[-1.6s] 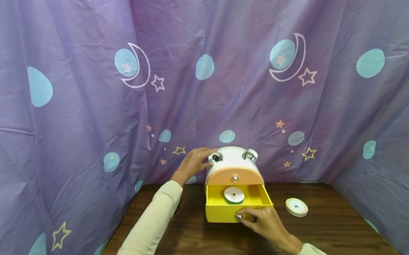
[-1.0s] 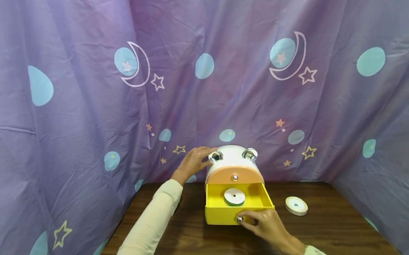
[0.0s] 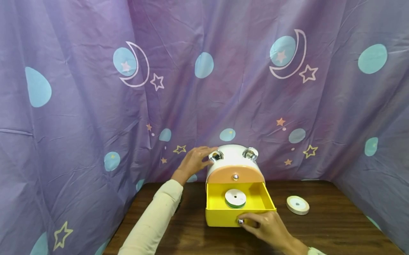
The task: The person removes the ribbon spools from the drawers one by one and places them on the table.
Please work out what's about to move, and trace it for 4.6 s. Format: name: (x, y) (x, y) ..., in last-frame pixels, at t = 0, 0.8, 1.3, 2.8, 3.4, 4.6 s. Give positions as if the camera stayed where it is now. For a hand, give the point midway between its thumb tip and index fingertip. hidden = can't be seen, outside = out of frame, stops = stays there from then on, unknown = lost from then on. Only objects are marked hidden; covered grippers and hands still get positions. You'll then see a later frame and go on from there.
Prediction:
green ribbon spool: (236, 198) (236, 198) (236, 198) (234, 198) (234, 195) (264, 183)
right hand: (244, 220) (243, 210) (242, 192) (239, 201) (239, 199) (266, 181)

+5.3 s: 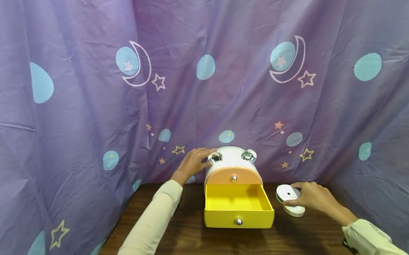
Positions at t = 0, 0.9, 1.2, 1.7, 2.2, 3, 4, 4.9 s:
green ribbon spool: (288, 194) (307, 227) stops
right hand: (290, 193) (309, 223) (308, 221) (306, 219) (307, 212) (293, 187) (256, 213) (245, 222)

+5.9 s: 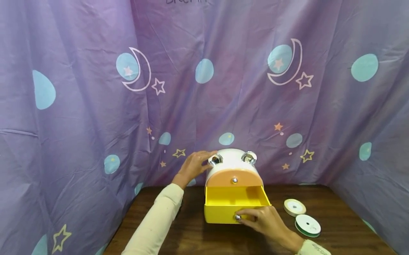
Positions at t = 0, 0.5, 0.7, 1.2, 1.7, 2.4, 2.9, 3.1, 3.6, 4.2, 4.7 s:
yellow drawer: (236, 208) (235, 202) (235, 200) (234, 196) stops
right hand: (243, 215) (241, 207) (241, 204) (240, 198) (240, 195) (244, 202) (239, 209) (238, 210) (238, 209) (238, 210) (240, 215)

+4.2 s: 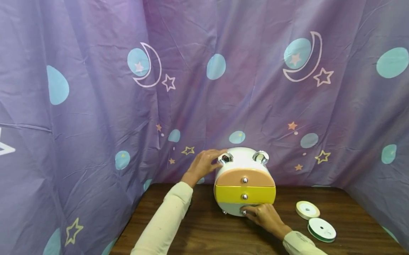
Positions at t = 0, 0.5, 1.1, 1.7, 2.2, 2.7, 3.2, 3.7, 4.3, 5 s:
pale green drawer: (242, 210) (244, 214) (246, 222) (248, 228) stops
right hand: (248, 210) (250, 217) (252, 230) (254, 242) (254, 244) (252, 244) (252, 220) (250, 213) (252, 219) (250, 219)

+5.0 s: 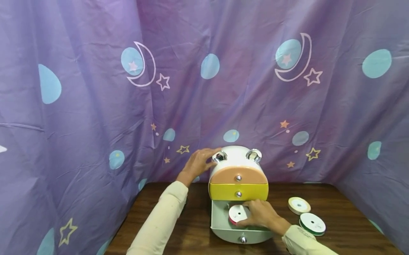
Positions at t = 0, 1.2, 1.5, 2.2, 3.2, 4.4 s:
red ribbon spool: (239, 215) (264, 209) (279, 207) (286, 213) (289, 215) (289, 215)
right hand: (244, 215) (268, 207) (283, 206) (289, 211) (293, 215) (282, 200)

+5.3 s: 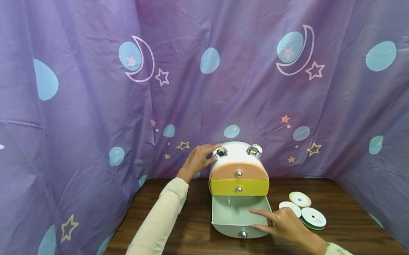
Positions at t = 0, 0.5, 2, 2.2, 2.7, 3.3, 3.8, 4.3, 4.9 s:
pale green drawer: (242, 220) (243, 220) (243, 216) (242, 213) (240, 209) (238, 206) (237, 203) stops
right hand: (256, 216) (249, 234) (249, 226) (248, 222) (246, 213) (245, 208) (244, 205) (243, 204) (242, 203)

